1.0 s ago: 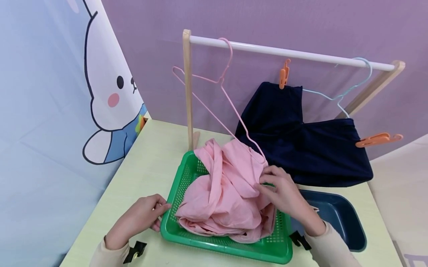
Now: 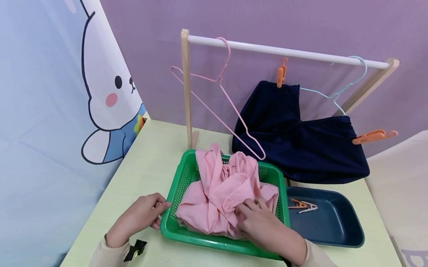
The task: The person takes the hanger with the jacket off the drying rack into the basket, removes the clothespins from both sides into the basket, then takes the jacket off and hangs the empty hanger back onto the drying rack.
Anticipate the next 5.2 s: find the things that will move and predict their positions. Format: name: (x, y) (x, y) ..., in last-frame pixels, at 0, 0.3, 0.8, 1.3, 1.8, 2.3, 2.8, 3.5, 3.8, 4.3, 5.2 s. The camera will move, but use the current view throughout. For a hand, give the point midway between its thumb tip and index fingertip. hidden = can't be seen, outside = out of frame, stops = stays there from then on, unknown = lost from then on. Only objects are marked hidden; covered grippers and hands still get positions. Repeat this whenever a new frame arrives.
left hand: (167, 208) (168, 208) (167, 207) (167, 207) (167, 208) (167, 208) (167, 208) (167, 207) (167, 207) (163, 186) (239, 137)
right hand: (239, 233) (240, 232) (237, 197) (218, 153) (222, 157) (243, 201) (242, 219) (269, 175) (285, 172) (305, 177) (363, 152)

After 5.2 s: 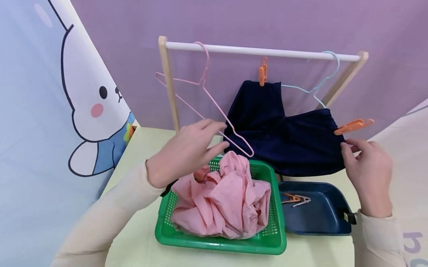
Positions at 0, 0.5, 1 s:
left hand: (225, 137) (244, 123) unknown

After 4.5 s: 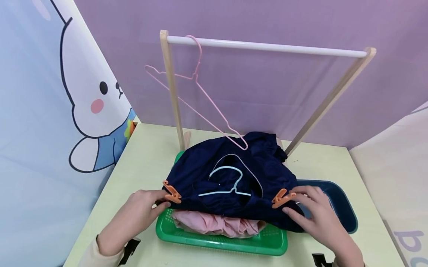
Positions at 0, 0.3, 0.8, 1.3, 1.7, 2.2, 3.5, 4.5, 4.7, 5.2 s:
orange clothespin: (282, 198) (282, 197) (281, 195) (294, 187) (312, 180) (315, 188) (313, 215) stops
orange clothespin: (172, 193) (172, 193) (172, 193) (172, 193) (172, 193) (172, 193) (172, 193) (170, 182) stops
left hand: (169, 204) (170, 200) (167, 195) stops
right hand: (284, 205) (288, 196) (286, 192) (300, 184) (316, 181) (320, 187) (230, 192) (169, 186) stops

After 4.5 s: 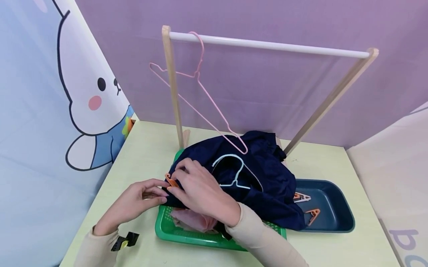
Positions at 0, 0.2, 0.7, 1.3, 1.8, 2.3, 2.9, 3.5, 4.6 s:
navy blue jacket: (237, 178) (237, 178) (238, 177) (242, 169) (231, 177) (235, 180) stops
light blue hanger: (235, 185) (235, 185) (235, 184) (238, 170) (235, 184) stops
orange clothespin: (171, 181) (170, 181) (169, 182) (197, 192) (248, 177) (291, 166) (320, 184) (309, 192) (309, 192)
right hand: (169, 185) (169, 186) (168, 187) (195, 197) (248, 182) (293, 169) (319, 185) (316, 185) (264, 197)

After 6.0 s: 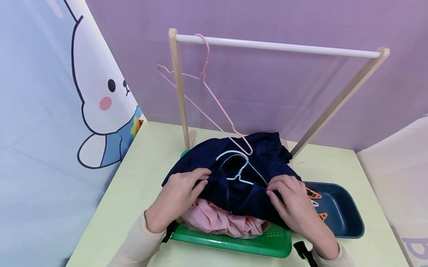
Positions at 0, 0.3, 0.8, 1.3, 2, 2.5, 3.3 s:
navy blue jacket: (237, 180) (238, 180) (237, 180) (241, 178) (246, 178) (246, 178) hidden
light blue hanger: (238, 178) (236, 178) (225, 172) (216, 166) (208, 160) (206, 160) hidden
left hand: (208, 178) (205, 177) (194, 172) (186, 170) (181, 168) (180, 168) unknown
right hand: (267, 193) (261, 188) (261, 189) (278, 193) (294, 195) (298, 197) unknown

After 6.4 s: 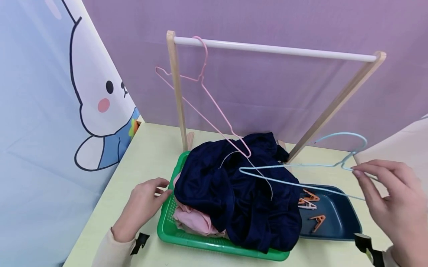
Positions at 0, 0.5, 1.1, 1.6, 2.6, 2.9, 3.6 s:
light blue hanger: (341, 165) (358, 152) (328, 117) (319, 89) (299, 89) stops
right hand: (357, 172) (376, 157) (343, 122) (329, 96) (308, 95) (309, 95) (296, 146)

